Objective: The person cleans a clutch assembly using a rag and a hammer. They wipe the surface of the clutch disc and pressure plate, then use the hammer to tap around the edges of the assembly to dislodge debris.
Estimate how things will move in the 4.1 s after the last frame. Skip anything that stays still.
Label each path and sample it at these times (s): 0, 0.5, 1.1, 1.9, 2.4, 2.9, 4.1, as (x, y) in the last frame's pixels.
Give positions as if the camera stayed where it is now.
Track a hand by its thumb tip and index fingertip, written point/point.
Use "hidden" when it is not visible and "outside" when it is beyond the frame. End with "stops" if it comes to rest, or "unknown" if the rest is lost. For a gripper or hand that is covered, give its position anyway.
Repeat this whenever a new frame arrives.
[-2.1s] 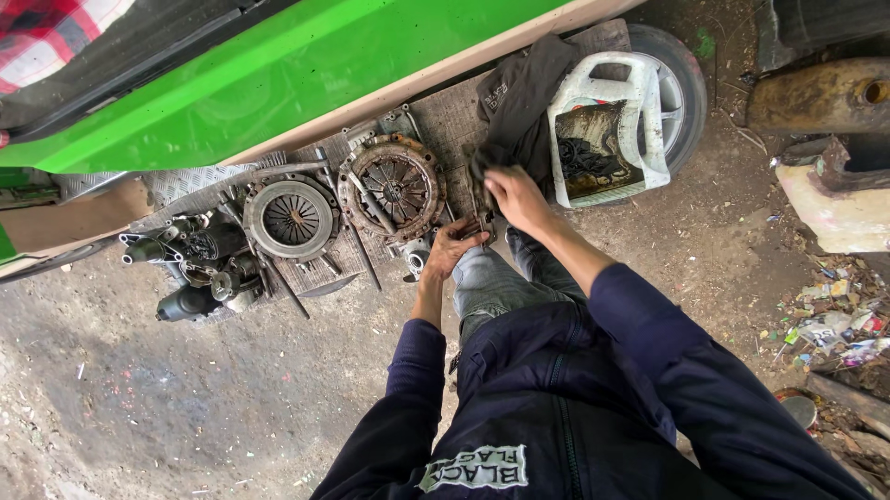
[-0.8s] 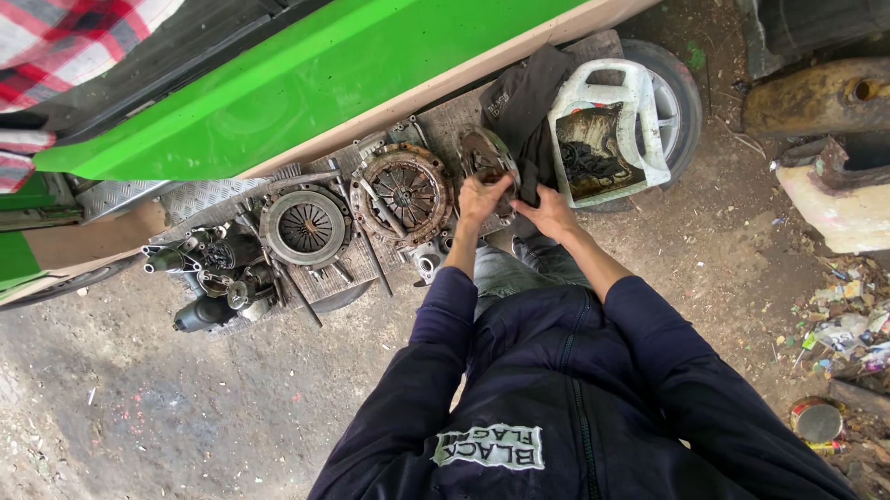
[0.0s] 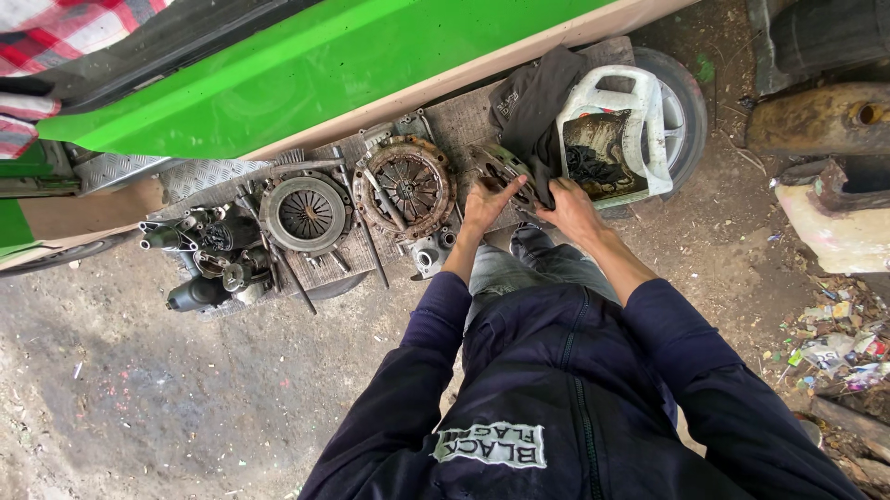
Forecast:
dark steel clutch pressure plate: (506, 178) (513, 178) (515, 184) (504, 184) (498, 189) (503, 184) (486, 171)
dark grey rag: (537, 111) (534, 105) (526, 110) (525, 116) (525, 115) (521, 114) (529, 92)
left hand: (526, 179)/(504, 176) (516, 199)/(519, 159) (502, 205)/(500, 179) (497, 218)/(495, 157) (498, 213)/(490, 167) (498, 202)/(496, 169) (484, 196)/(460, 178)
right hand: (539, 215)/(551, 191) (532, 214)/(543, 195) (525, 221)/(529, 199) (521, 226)/(528, 197) (519, 215)/(526, 190) (522, 207)/(534, 187) (581, 36)/(586, 23)

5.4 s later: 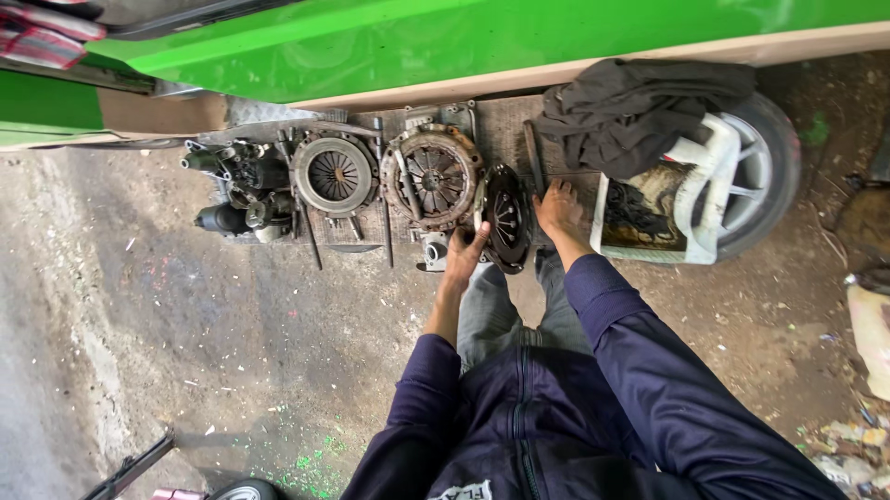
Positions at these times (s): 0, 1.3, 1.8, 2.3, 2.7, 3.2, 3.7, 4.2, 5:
long-handled wire brush: (534, 160) (536, 205) (506, 212) (527, 258) (511, 253) (536, 256) (534, 258) (507, 244) (536, 202)
left hand: (487, 225)/(480, 222) (477, 218)/(471, 220) (471, 209)/(470, 209) (474, 195)/(466, 206) (474, 189)/(464, 215) (471, 187)/(470, 210) (467, 189)/(473, 181) (472, 188)/(464, 203) (475, 190)/(455, 203)
right hand: (532, 196)/(557, 177) (519, 222)/(533, 209) (499, 240)/(520, 221) (517, 282)/(532, 265) (512, 287)/(528, 270) (521, 280)/(540, 266) (518, 284)/(534, 276) (504, 279)/(526, 262) (515, 219)/(530, 220)

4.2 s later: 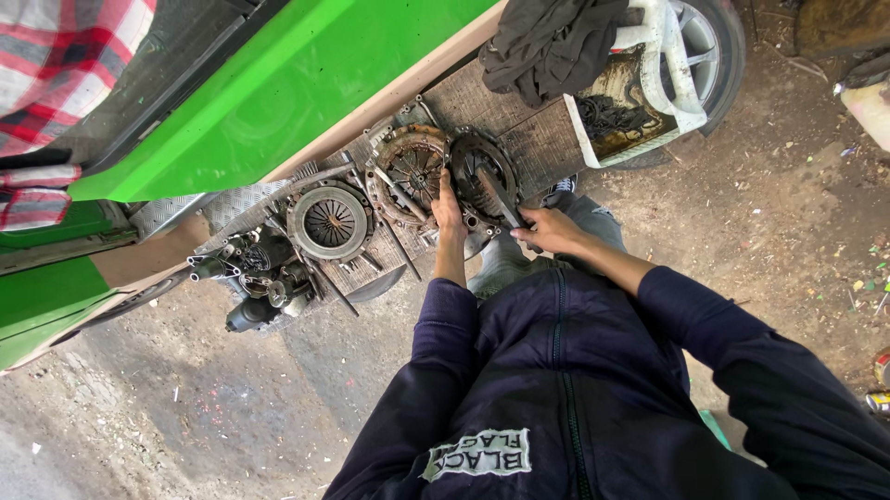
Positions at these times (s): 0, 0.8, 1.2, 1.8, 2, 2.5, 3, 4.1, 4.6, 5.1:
dark steel clutch pressure plate: (483, 175) (483, 171) (485, 172) (485, 170) (486, 177) (488, 169) (488, 164) (494, 159) stops
long-handled wire brush: (501, 201) (504, 154) (497, 148) (512, 148) (498, 142) (511, 152) (516, 158) (500, 151) (501, 148) (532, 146)
left hand: (445, 172)/(445, 194) (449, 170)/(437, 197) (448, 174)/(435, 197) (449, 176)/(428, 204) (447, 177)/(429, 201) (448, 165)/(443, 180) (454, 149)/(448, 177) (450, 165)/(440, 161) (470, 196)/(447, 178) (482, 206)/(447, 179)
right hand: (514, 233)/(525, 212) (495, 178)/(509, 174) (500, 182)/(512, 173) (502, 174)/(516, 173) (495, 174)/(511, 172) (498, 181)/(516, 179) (502, 185)/(522, 187) (509, 176)/(523, 167) (508, 179)/(519, 174) (523, 175)/(540, 179)

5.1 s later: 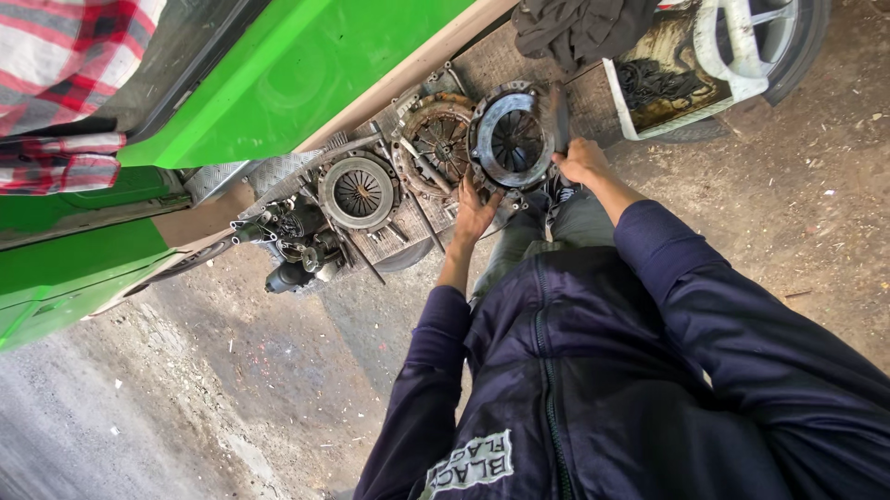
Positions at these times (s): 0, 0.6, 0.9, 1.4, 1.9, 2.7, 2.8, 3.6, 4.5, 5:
dark steel clutch pressure plate: (516, 139) (518, 133) (515, 129) (515, 137) (515, 137) (517, 132) (519, 131) (522, 135) (533, 133) (533, 131)
long-handled wire brush: (560, 124) (541, 171) (549, 170) (553, 176) (554, 185) (542, 190) (538, 191) (527, 186) (514, 181) (539, 133)
left hand: (501, 192)/(466, 164) (506, 206)/(478, 169) (508, 210)/(487, 174) (492, 212)/(483, 172) (491, 197)/(470, 161) (490, 194)/(476, 167) (490, 193)/(477, 167) (492, 193)/(479, 174) (463, 163)/(474, 155) (461, 162)/(465, 161)
right hand: (549, 156)/(569, 159) (562, 194)/(573, 181) (558, 205)/(570, 192) (552, 214)/(564, 210) (552, 223)/(569, 216) (543, 228)/(563, 219) (542, 229)/(562, 220) (531, 226)/(549, 218) (528, 211)/(541, 199) (547, 171)/(557, 170)

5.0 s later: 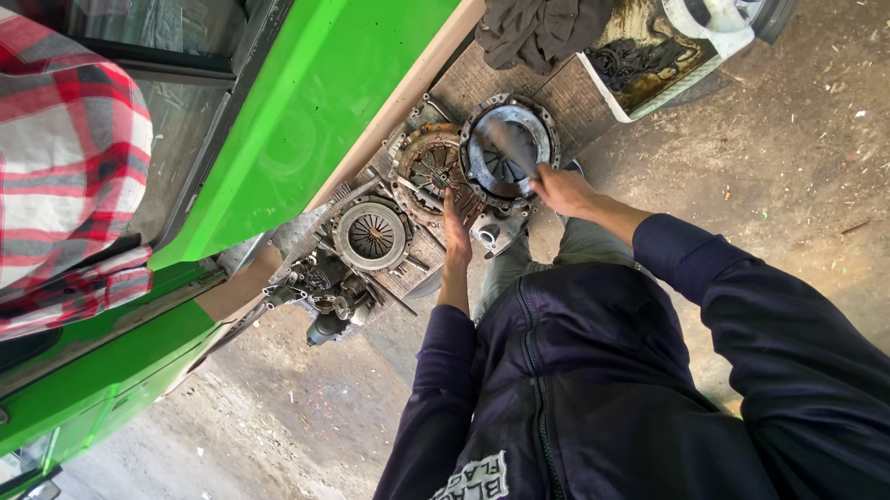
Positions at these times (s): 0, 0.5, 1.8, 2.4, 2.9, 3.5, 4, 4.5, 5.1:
long-handled wire brush: (516, 149) (523, 126) (530, 119) (518, 109) (552, 130) (512, 136) (495, 146) (495, 142) (510, 129)
left hand: (445, 195)/(451, 189) (453, 196)/(451, 190) (509, 222)/(475, 189) (505, 226)/(489, 188) (503, 227)/(486, 189) (505, 227)/(483, 192) (505, 224)/(482, 194) (503, 220)/(485, 193) (501, 217)/(483, 194)
right hand: (531, 184)/(541, 180) (520, 164)/(533, 163) (525, 143)/(535, 151) (516, 146)/(522, 155) (540, 147)/(544, 163) (517, 166)/(529, 152) (515, 165)/(525, 156) (518, 160)/(531, 157) (520, 162)/(534, 167)

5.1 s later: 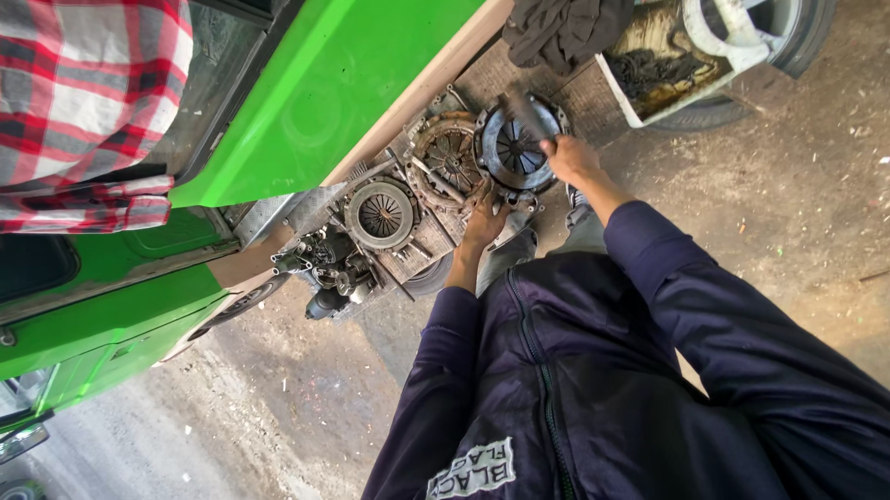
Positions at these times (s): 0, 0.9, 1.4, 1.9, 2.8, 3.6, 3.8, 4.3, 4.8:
long-handled wire brush: (530, 118) (556, 178) (570, 164) (572, 161) (569, 173) (566, 160) (556, 161) (567, 153) (565, 159)
left hand: (511, 204)/(497, 180) (506, 206)/(496, 184) (507, 211)/(498, 187) (503, 214)/(496, 193) stops
right hand: (536, 151)/(550, 159) (568, 203)/(578, 192) (580, 192)/(591, 189) (583, 190)/(592, 181) (582, 197)/(585, 199) (576, 191)/(581, 187) stops

